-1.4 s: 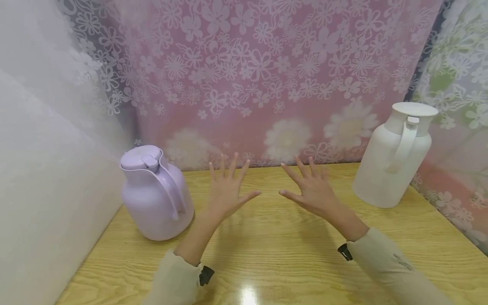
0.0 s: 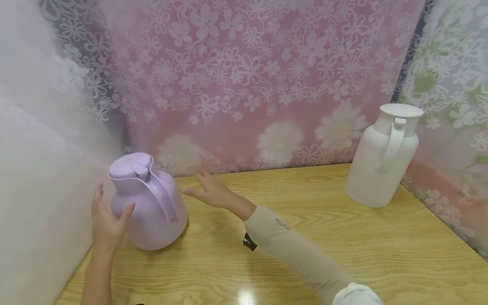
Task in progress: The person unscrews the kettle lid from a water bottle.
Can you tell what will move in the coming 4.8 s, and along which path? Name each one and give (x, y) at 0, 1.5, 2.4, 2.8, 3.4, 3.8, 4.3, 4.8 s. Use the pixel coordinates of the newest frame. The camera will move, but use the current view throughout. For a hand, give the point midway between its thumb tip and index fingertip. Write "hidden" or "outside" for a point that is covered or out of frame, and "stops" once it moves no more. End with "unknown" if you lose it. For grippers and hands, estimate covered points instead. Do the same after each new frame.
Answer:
purple kettle: (149, 208) (149, 206) (177, 204) (184, 202) (198, 202) (208, 202) (217, 201) (227, 202)
purple kettle lid: (130, 166) (133, 164) (163, 159) (172, 158) (190, 157) (200, 157) (210, 156) (220, 157)
left hand: (123, 192) (132, 199) (161, 194) (169, 193) (183, 192) (193, 191) (202, 190) (211, 190)
right hand: (191, 177) (178, 185) (205, 183) (213, 183) (229, 186) (238, 187) (247, 188) (256, 189)

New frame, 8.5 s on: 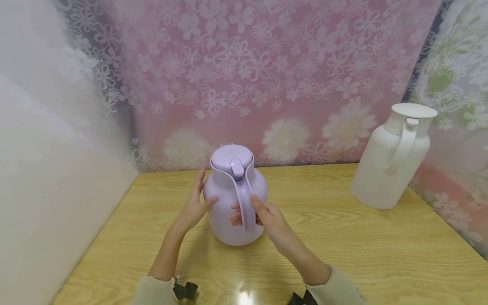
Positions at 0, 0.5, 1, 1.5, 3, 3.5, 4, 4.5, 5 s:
left hand: (217, 179) (224, 160) (246, 160) (246, 164) (248, 163) (253, 161) (257, 158) (243, 159) (242, 159)

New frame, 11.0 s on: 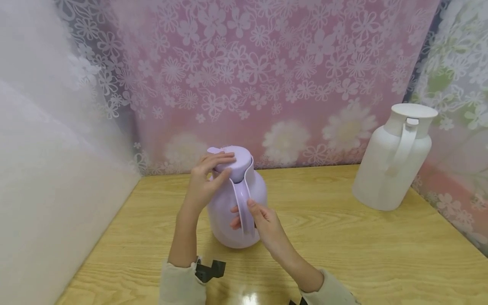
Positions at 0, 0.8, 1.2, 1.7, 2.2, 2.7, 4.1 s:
left hand: (238, 165) (237, 162) (230, 164) (239, 165) (239, 163) (225, 164) (234, 163)

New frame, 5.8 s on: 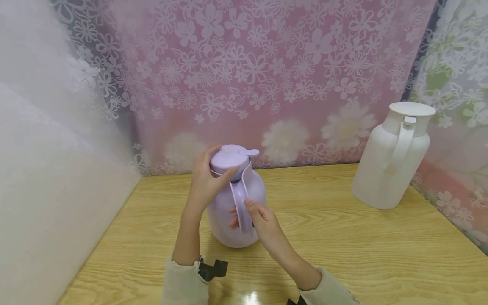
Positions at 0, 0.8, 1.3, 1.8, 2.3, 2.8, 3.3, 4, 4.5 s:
purple kettle lid: (230, 158) (229, 158) (229, 157) (225, 147) (213, 141) (196, 143) (186, 150) (177, 170) (176, 182)
left hand: (235, 157) (232, 157) (233, 155) (229, 144) (217, 137) (200, 139) (188, 147) (178, 167) (178, 178)

